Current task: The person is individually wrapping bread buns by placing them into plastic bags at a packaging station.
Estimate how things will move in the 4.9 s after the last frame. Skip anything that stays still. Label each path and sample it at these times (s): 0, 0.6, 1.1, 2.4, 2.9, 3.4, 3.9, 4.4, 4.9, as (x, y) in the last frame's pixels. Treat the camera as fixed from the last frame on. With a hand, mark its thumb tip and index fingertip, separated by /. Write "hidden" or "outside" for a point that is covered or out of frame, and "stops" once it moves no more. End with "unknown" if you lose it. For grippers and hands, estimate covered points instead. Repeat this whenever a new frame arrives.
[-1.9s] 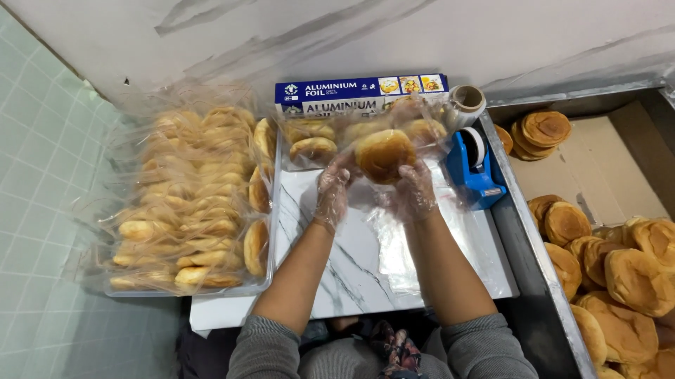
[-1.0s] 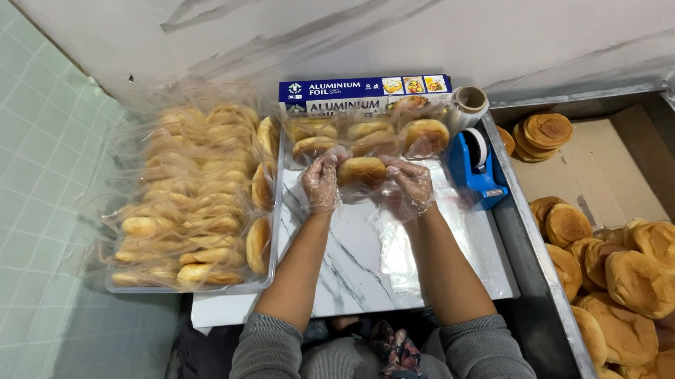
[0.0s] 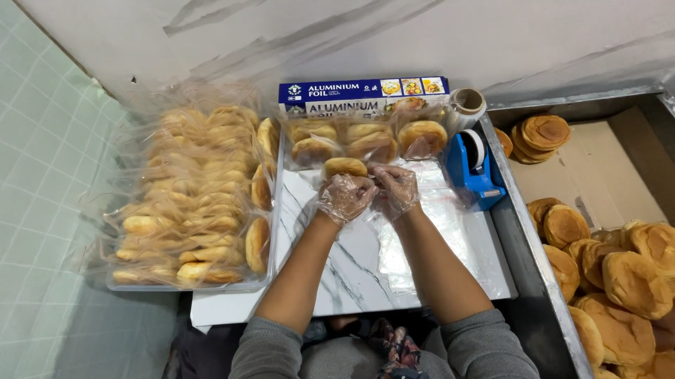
bun in a clear plastic bag: (345, 169) (327, 168) (315, 167) stops
left hand: (375, 182)/(371, 183) (356, 205)/(355, 190) (363, 198)/(357, 165) (396, 255)/(404, 237) (394, 254)/(397, 204) (393, 254)/(391, 198) (391, 257)/(388, 196) (405, 186)/(402, 169) (400, 191)/(398, 183)
right hand: (372, 168)/(372, 167) (362, 185)/(365, 145) (399, 162)/(401, 153) (462, 131)/(467, 121) (426, 222)/(423, 195) (431, 210)/(430, 209) (439, 188)/(442, 180) (443, 178)/(449, 168) (441, 188)/(439, 172)

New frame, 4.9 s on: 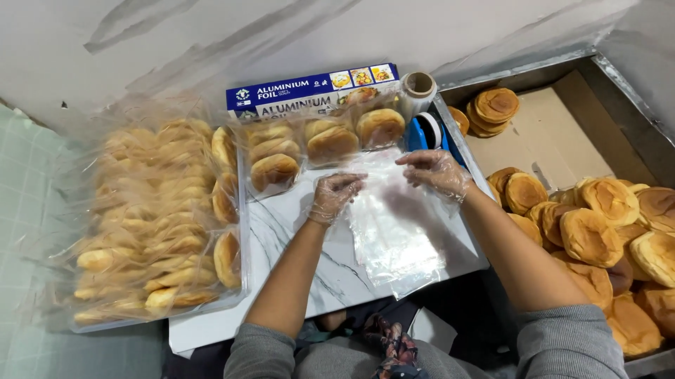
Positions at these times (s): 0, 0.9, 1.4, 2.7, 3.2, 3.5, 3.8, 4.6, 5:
round golden bun: (525, 194) (525, 194) (525, 194) (518, 194) (518, 186) (524, 134) (487, 109) (437, 129) (419, 136)
clear plastic bag: (392, 214) (394, 226) (395, 232) (392, 224) (392, 223) (394, 223) (394, 222) (394, 223) (390, 215)
left hand: (365, 184)/(363, 176) (365, 191)/(361, 191) (372, 199)/(369, 196) (344, 178)/(346, 182) (345, 185)/(349, 187) (346, 182)/(348, 187) (341, 179)/(344, 182) (339, 182)/(339, 182) (355, 205)/(355, 207)
right hand: (404, 176)/(400, 160) (390, 189)/(390, 188) (391, 209)/(382, 202) (496, 209)/(524, 186) (517, 189)/(534, 161) (535, 131)/(534, 118) (484, 113)/(502, 117) (435, 140)/(457, 116) (431, 146)/(439, 127)

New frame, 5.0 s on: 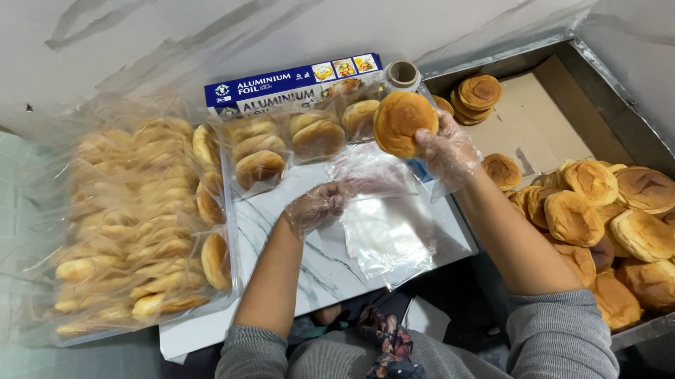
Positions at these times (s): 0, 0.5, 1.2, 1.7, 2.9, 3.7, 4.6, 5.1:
round golden bun: (405, 124) (372, 177) (371, 205) (358, 189) (360, 193) (362, 203) (373, 192) (359, 180)
clear plastic bag: (380, 205) (377, 207) (374, 214) (361, 205) (363, 205) (365, 205) (374, 196) (364, 184)
left hand: (344, 198)/(344, 200) (341, 186)/(343, 188) (357, 184)/(354, 184) (337, 168)/(337, 169) (339, 174)/(333, 172) (344, 176)/(343, 177) (356, 197)/(360, 190) (332, 163)/(347, 161)
right hand: (417, 135)/(424, 114) (385, 172)/(384, 147) (372, 190)/(369, 176) (374, 169)/(367, 156) (375, 177)/(377, 175) (369, 205)/(370, 191) (384, 179)/(378, 169) (380, 164)/(376, 160)

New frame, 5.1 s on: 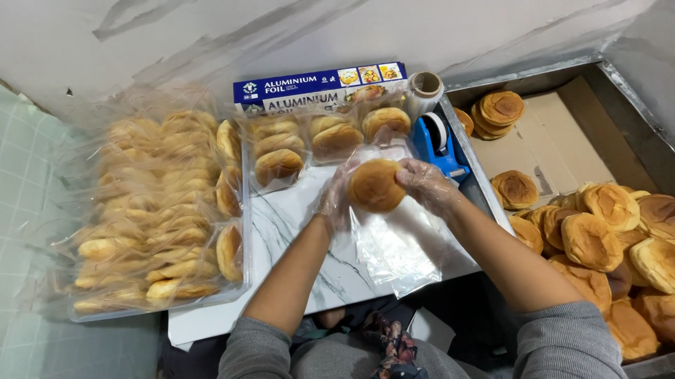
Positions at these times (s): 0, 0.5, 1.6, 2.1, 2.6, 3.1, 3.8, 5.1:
round golden bun: (377, 185) (371, 176) (373, 190) (380, 196) (380, 181) (377, 181) (381, 168) (382, 172)
clear plastic bag: (380, 189) (377, 179) (382, 189) (387, 193) (384, 177) (382, 177) (385, 162) (385, 168)
left hand: (350, 167)/(364, 166) (358, 176)/(362, 154) (332, 172)/(355, 149) (336, 175)/(364, 154) (355, 185)/(369, 160) (364, 197)/(359, 156) (376, 186)/(366, 167) (369, 206)/(362, 163)
right hand: (397, 171)/(394, 167) (398, 171)/(401, 163) (422, 169)/(418, 159) (404, 174)/(403, 162) (403, 166)/(410, 159) (408, 165)/(401, 158) (388, 175)/(392, 176) (393, 170)/(396, 172)

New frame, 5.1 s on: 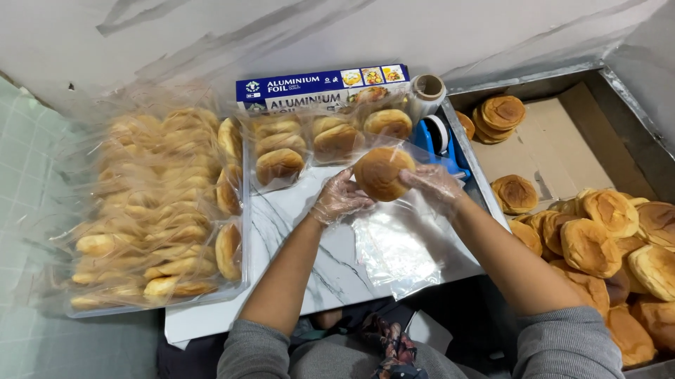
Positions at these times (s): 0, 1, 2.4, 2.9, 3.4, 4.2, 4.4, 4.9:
round golden bun: (384, 174) (368, 169) (373, 174) (379, 185) (367, 170) (329, 152) (336, 153) (336, 157)
clear plastic bag: (387, 169) (376, 164) (376, 168) (380, 178) (371, 163) (331, 148) (337, 148) (336, 153)
left hand: (370, 207)/(364, 164) (357, 172)/(350, 158) (343, 165)/(345, 167) (367, 186)/(355, 158) (356, 179)/(348, 155) (320, 162)/(309, 147) (330, 162)/(320, 150) (309, 147)/(301, 141)
right hand: (395, 172)/(398, 174) (417, 160)/(422, 150) (397, 163)/(392, 160) (405, 166)/(399, 165) (405, 162)/(400, 162) (415, 152)/(407, 162) (410, 158)/(404, 165) (397, 210)/(391, 188)

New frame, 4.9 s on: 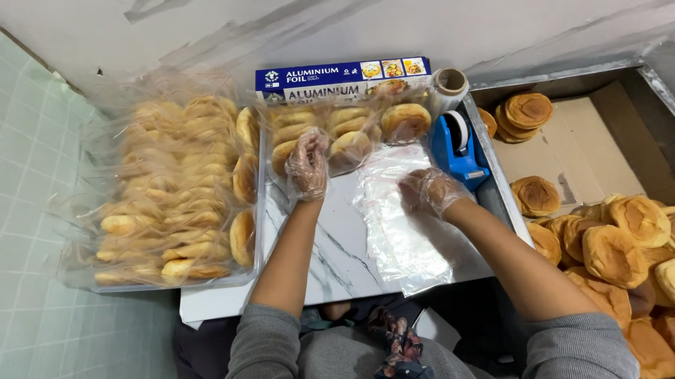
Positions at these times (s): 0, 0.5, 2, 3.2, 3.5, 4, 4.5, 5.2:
round golden bun: (350, 151) (348, 144) stops
clear plastic bag: (406, 222) (406, 222) (408, 221) (409, 202) (401, 195) (406, 217) (406, 222) (403, 222)
left hand: (324, 139)/(316, 133) (348, 162)/(358, 148) (341, 151)/(362, 139) (390, 196)/(385, 170) (366, 166)/(364, 153) (369, 172)/(370, 171) (378, 178)/(378, 173) (379, 181)/(379, 179)
right hand: (410, 207)/(406, 185) (411, 206)/(405, 182) (415, 197)/(413, 186) (428, 159)/(431, 158) (426, 157)/(432, 157) (407, 181)/(405, 168) (406, 199)/(403, 180) (404, 205)/(400, 187)

